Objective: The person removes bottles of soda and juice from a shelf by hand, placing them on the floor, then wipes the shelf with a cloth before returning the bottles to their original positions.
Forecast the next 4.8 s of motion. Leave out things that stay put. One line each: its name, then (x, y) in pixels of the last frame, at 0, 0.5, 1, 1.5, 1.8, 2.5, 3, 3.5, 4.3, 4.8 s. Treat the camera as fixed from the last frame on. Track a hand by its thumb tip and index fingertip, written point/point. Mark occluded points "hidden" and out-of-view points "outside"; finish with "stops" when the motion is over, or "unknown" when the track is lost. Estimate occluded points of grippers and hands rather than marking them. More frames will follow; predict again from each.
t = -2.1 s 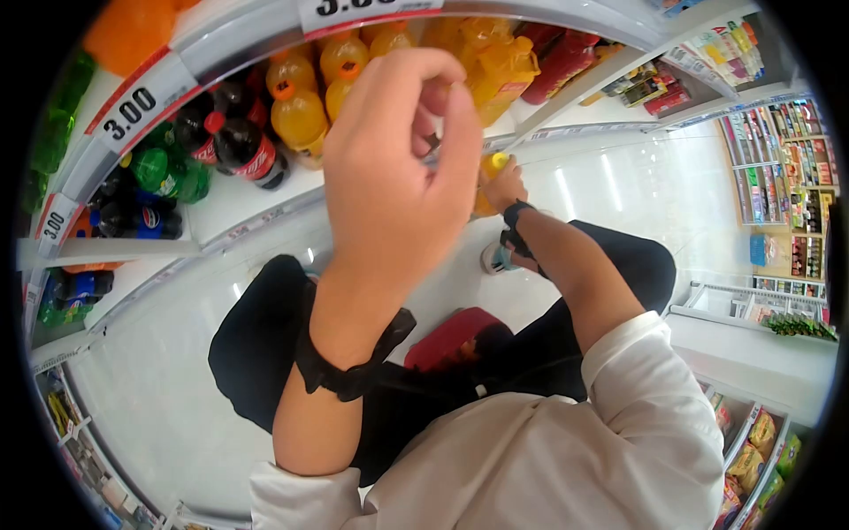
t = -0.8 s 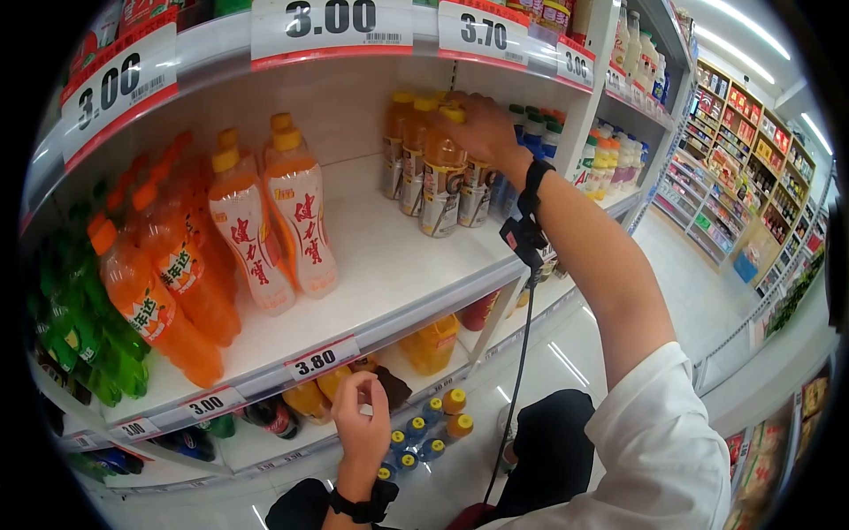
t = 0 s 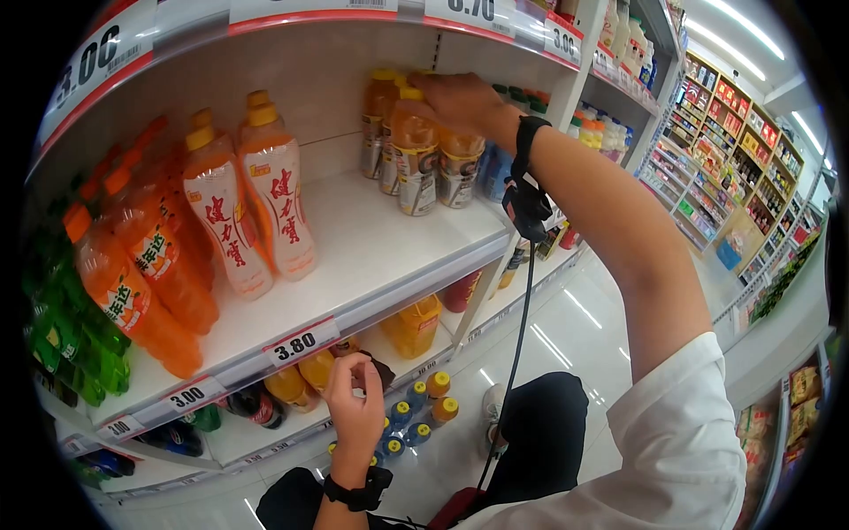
pair of orange Gatorade bottles: (435, 154) (449, 159) (477, 173) (534, 308) (515, 365) (482, 374) (465, 370) (463, 371) (471, 372) (471, 372)
left hand: (369, 363)/(368, 358) (372, 366)/(369, 361) (376, 370)/(374, 365) (352, 375)/(350, 367) (336, 391)/(335, 384) (310, 423)/(304, 413) (320, 415)/(316, 407) (335, 420)/(332, 412) (442, 509)/(424, 514) (435, 516)/(442, 529)
right hand: (402, 105)/(421, 83) (427, 101)/(452, 85) (460, 89)/(494, 77) (523, 247)/(541, 214) (505, 331)/(525, 308) (476, 360)/(486, 344) (464, 367)/(467, 350) (460, 369)/(465, 354) (429, 421)/(438, 416) (424, 432)/(431, 427)

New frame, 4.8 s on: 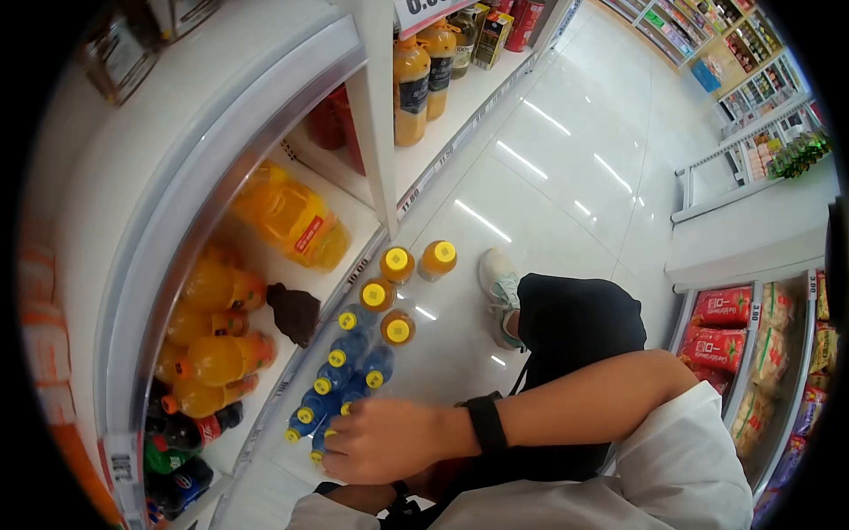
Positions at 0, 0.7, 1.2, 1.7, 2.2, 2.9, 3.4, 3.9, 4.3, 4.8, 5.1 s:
orange Gatorade bottle: hidden outside outside outside hidden hidden hidden (89, 420) (479, 423) (465, 352) (438, 346)
orange Gatorade bottle: hidden hidden hidden hidden hidden hidden hidden outside (492, 469) (458, 399) (447, 375)
left hand: (439, 444)/(452, 458) (443, 391)/(447, 400) unknown
right hand: (345, 465)/(351, 453) (367, 350)/(376, 334) (402, 381)/(412, 358) (408, 366)/(415, 344) (409, 354)/(418, 334) (410, 374)/(412, 359) (434, 413)/(429, 397) (428, 233)/(427, 225) (530, 163)/(520, 165) (534, 189)/(526, 193) (522, 217)/(520, 219)

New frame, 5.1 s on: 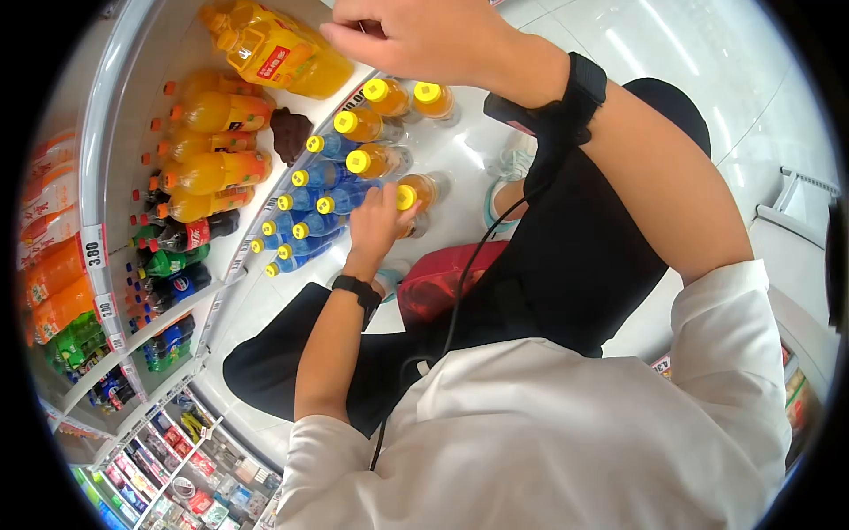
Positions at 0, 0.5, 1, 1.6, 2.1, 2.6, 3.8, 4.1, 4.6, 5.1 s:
orange Gatorade bottle: (417, 193) (420, 171) (418, 177) (424, 183) (409, 147) (401, 132) hidden hidden hidden hidden
orange Gatorade bottle: (411, 227) (414, 206) hidden hidden (407, 207) stops
left hand: (417, 201)/(396, 182) (418, 174)/(394, 159) (423, 179)/(399, 162) (413, 200)/(396, 180) (404, 208)/(396, 193) (396, 206)/(391, 190) unknown
right hand: (345, 25)/(375, 30) (329, 59)/(356, 58) (412, 175)/(395, 161) (423, 187)/(395, 175) (409, 149)/(396, 138) (394, 136)/(387, 132) (291, 140)/(297, 135) (287, 111)/(296, 108) (295, 110)/(299, 106) (291, 110)/(290, 104)

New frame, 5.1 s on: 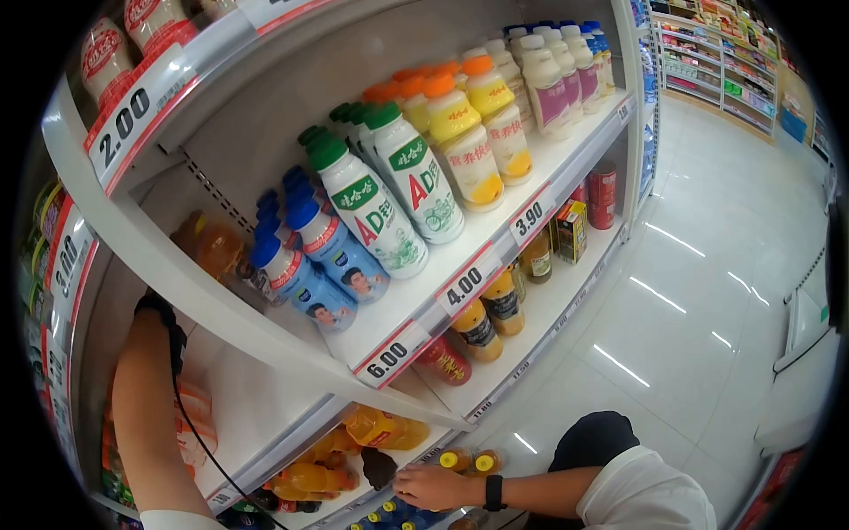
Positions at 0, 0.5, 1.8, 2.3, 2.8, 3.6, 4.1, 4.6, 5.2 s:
orange Gatorade bottle: (223, 252) (209, 258) (162, 422) outside outside outside (475, 527) (475, 513) (479, 510)
orange Gatorade bottle: hidden hidden (165, 473) outside outside outside outside stops
left hand: (210, 228)/(198, 210) (191, 252)/(186, 234) (106, 390)/(94, 363) outside outside outside outside outside outside
right hand: (403, 495)/(401, 489) (402, 499)/(407, 495) (410, 529)/(412, 525) (431, 487)/(430, 481) outside outside outside (476, 528)/(456, 514) (477, 524)/(460, 508)

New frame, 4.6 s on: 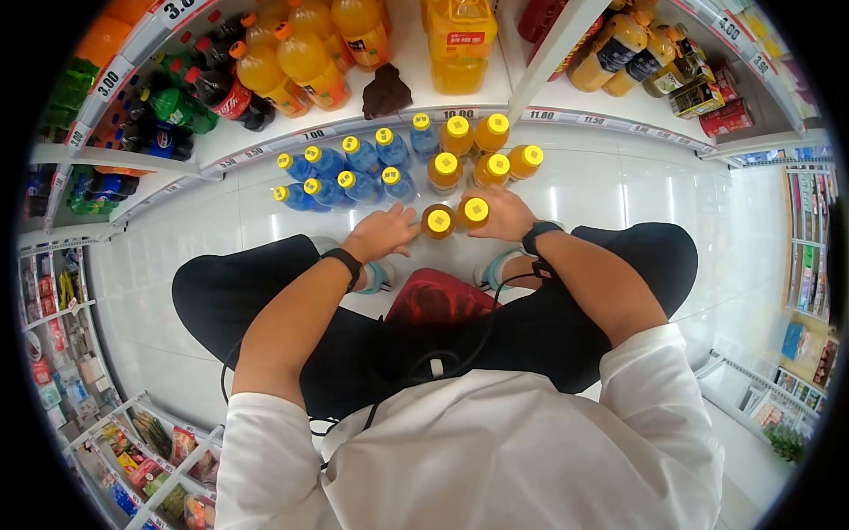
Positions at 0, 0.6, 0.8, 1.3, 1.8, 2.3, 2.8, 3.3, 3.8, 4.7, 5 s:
dark brown cloth: (386, 93) (386, 93) (386, 93) (389, 89) (390, 97) (382, 95) hidden outside outside outside outside
left hand: (407, 252)/(408, 228) (399, 238)/(408, 228) (401, 242)/(406, 229) (376, 105)/(374, 96) (398, 104)/(398, 77) (377, 103)/(387, 85) unknown
right hand: (474, 229)/(466, 196) (476, 224)/(469, 193) (481, 222)/(471, 191) (521, 127)/(520, 108) (516, 118)/(518, 112) (487, 124)/(487, 116) (464, 154)/(462, 145) (419, 161)/(419, 154) (434, 197)/(432, 194) (425, 195)/(419, 192) (424, 195)/(421, 191)

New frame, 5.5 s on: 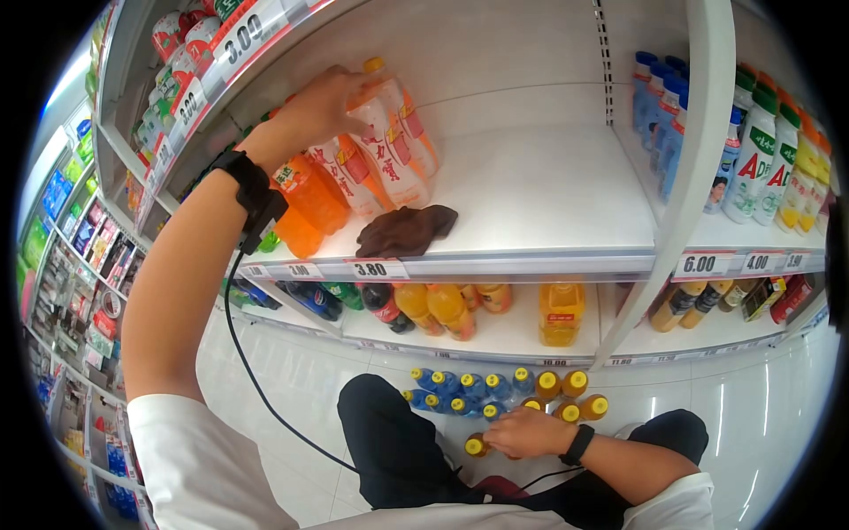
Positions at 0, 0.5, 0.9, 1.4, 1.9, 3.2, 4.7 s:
dark brown cloth: (405, 231) (405, 231) (423, 228) (459, 229) (612, 232) (530, 128) (554, 130)
left hand: (365, 124)/(382, 70) (371, 133)/(397, 84) (400, 243)/(419, 214) (430, 244)/(460, 222) (593, 238)/(606, 224) (542, 141)/(527, 122) (560, 130)/(562, 124)

